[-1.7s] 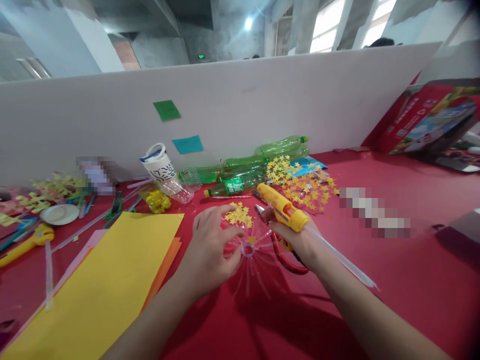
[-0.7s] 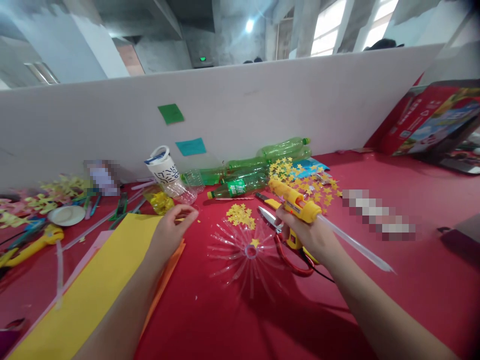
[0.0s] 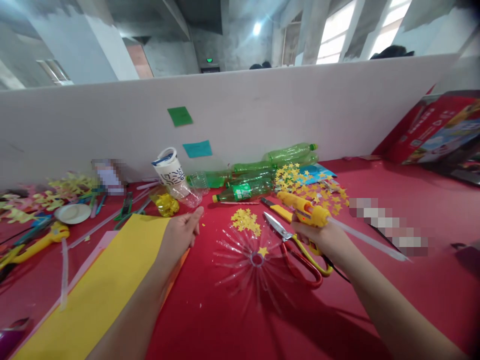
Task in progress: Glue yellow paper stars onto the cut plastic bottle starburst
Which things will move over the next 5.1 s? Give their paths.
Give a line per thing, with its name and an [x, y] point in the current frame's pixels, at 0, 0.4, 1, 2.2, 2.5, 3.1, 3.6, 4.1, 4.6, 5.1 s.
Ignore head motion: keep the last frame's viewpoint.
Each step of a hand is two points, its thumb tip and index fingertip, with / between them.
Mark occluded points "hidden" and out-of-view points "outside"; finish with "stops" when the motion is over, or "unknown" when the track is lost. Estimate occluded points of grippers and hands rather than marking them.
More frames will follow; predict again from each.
yellow hot glue gun: [305, 211] [308, 211] [302, 214] [288, 219] [304, 209] [304, 210] [304, 210] [304, 210] [307, 209] [302, 216]
small yellow paper star: hidden hidden hidden hidden hidden hidden hidden hidden [234, 205] [273, 230]
left hand: [203, 213]/[197, 233] [206, 219]/[205, 205] [223, 227]/[222, 232] [231, 240]/[229, 249] [233, 220]/[232, 219] [235, 221]/[235, 220] [241, 221]/[241, 215] unknown
right hand: [292, 224]/[296, 228] [296, 229]/[296, 227] [292, 228]/[293, 231] [282, 227]/[280, 233] [291, 218]/[290, 222] [293, 218]/[291, 221] [293, 219]/[291, 223] [294, 220]/[292, 223] [295, 218]/[294, 223] [279, 230]/[281, 228]

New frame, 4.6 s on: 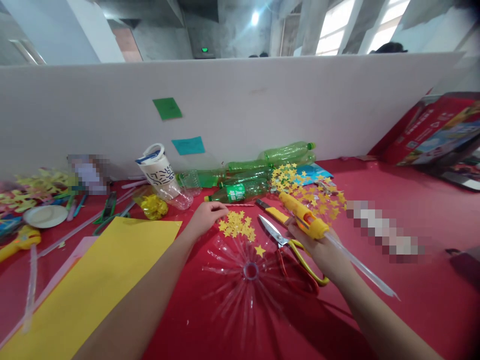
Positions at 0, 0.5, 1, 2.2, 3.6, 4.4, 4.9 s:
yellow hot glue gun: [305, 217] [301, 228] [300, 232] [294, 244] [292, 242] [297, 238] [307, 259]
small yellow paper star: [227, 209] [268, 244] [270, 246] [236, 215] [235, 215] [240, 220] [271, 257]
left hand: [230, 211]/[229, 216] [269, 244]/[265, 253] [269, 249]/[267, 255] [232, 219]/[236, 227] [231, 219]/[236, 227] [237, 223]/[241, 233] [265, 257]/[264, 272]
right hand: [292, 226]/[291, 231] [275, 244]/[278, 242] [275, 242]/[273, 240] [275, 254]/[268, 248] [274, 254]/[271, 254] [278, 244]/[279, 244] [278, 250]/[275, 253]

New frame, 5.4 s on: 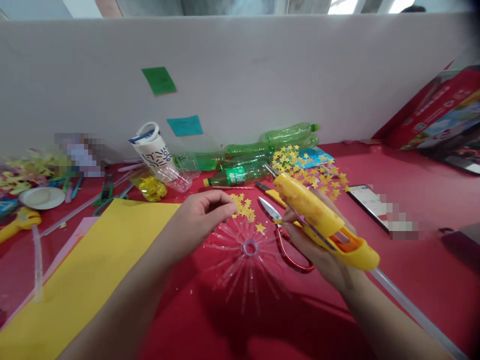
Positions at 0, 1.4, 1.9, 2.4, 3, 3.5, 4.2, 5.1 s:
yellow hot glue gun: [323, 220] [306, 217] hidden hidden [292, 223] [273, 233] [271, 233] [290, 234]
small yellow paper star: [278, 221] [275, 230] hidden hidden [265, 237] [257, 245] stops
left hand: [237, 208]/[237, 217] [240, 250]/[241, 218] [239, 258]/[241, 234] [239, 243]/[244, 237] [252, 241]/[251, 239] [256, 245]/[258, 245] [256, 247]/[258, 249] [254, 245]/[253, 251]

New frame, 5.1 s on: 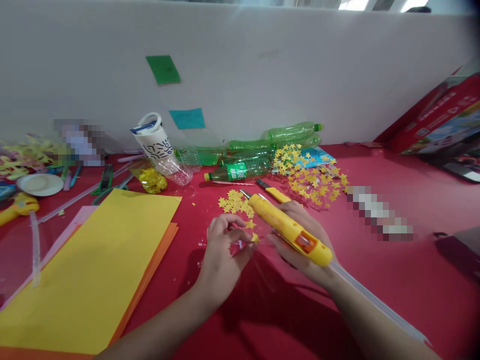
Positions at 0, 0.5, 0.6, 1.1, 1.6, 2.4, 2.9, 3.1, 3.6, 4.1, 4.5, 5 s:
yellow hot glue gun: [289, 230] [286, 241] [286, 240] [303, 229] [320, 225] [313, 209] [311, 197] [309, 198] [303, 195] [306, 196] [309, 194] [304, 197]
clear cut plastic bottle starburst: [242, 244] [242, 246] [243, 245] [245, 243] [249, 242] [249, 242] [248, 243] [248, 243] [249, 242] stops
small yellow paper star: [255, 238] [254, 237] [254, 236] [254, 235] [257, 226] [253, 228] [252, 229] [252, 229] [253, 232] [261, 228] stops
left hand: [252, 240]/[252, 246] [252, 240]/[255, 245] [252, 240]/[256, 245] [249, 240]/[253, 244] [248, 249]/[247, 244] [234, 243]/[240, 224] [219, 236]/[223, 231] [228, 237]/[233, 231] [224, 243]/[227, 230] [215, 220]/[216, 218] [225, 200]/[227, 198] [233, 204]/[237, 203]
right hand: [269, 236]/[269, 235] [269, 244]/[263, 244] [269, 243]/[263, 244] [278, 229]/[272, 231] [291, 223]/[283, 228] [289, 219]/[289, 221] [290, 208]/[293, 208] [290, 207]/[292, 207] [291, 206]/[292, 207] [292, 204]/[292, 204] [292, 202]/[293, 204] [289, 206]/[289, 207]

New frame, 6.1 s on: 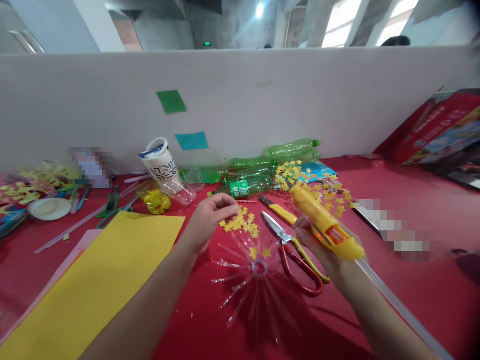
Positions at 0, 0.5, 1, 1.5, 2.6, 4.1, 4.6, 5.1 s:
yellow hot glue gun: [325, 220] [327, 243] [320, 242] [312, 243] [312, 243] hidden [286, 265] [281, 265]
small yellow paper star: [237, 207] [284, 245] [247, 206] [250, 209] [251, 209] hidden hidden [263, 274]
left hand: [240, 209]/[238, 210] [289, 252]/[284, 250] [247, 208]/[246, 212] [250, 213]/[250, 217] [247, 213]/[251, 218] [249, 271]/[254, 269] [259, 272]/[262, 269] [263, 275]/[263, 275]
right hand: [300, 231]/[301, 229] [295, 247]/[296, 249] [299, 248]/[293, 242] [292, 253]/[290, 253] [291, 250]/[291, 255] unknown

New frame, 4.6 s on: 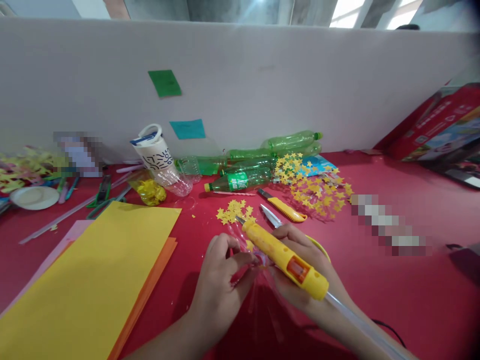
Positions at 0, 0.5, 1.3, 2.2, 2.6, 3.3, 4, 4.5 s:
yellow hot glue gun: [285, 259] [280, 259] [274, 262] [291, 293] [289, 290] [337, 242] [332, 210] [309, 208]
clear cut plastic bottle starburst: [257, 260] [253, 263] [253, 268] [254, 276] [254, 275] [259, 265] stops
small yellow paper star: hidden [260, 268] [259, 267] hidden hidden [259, 265] [256, 257] [250, 259]
left hand: [256, 265]/[260, 263] [260, 269]/[260, 268] [258, 268]/[263, 269] [257, 267]/[256, 276] [255, 266]/[257, 278] [258, 267]/[257, 267] [240, 269]/[248, 264] [224, 226]/[222, 220]
right hand: [279, 269]/[274, 271] [274, 268]/[276, 277] [265, 269]/[269, 269] [273, 285]/[276, 292] [273, 283]/[279, 291] [301, 239]/[293, 237] [308, 215]/[302, 221] [294, 213]/[288, 218]

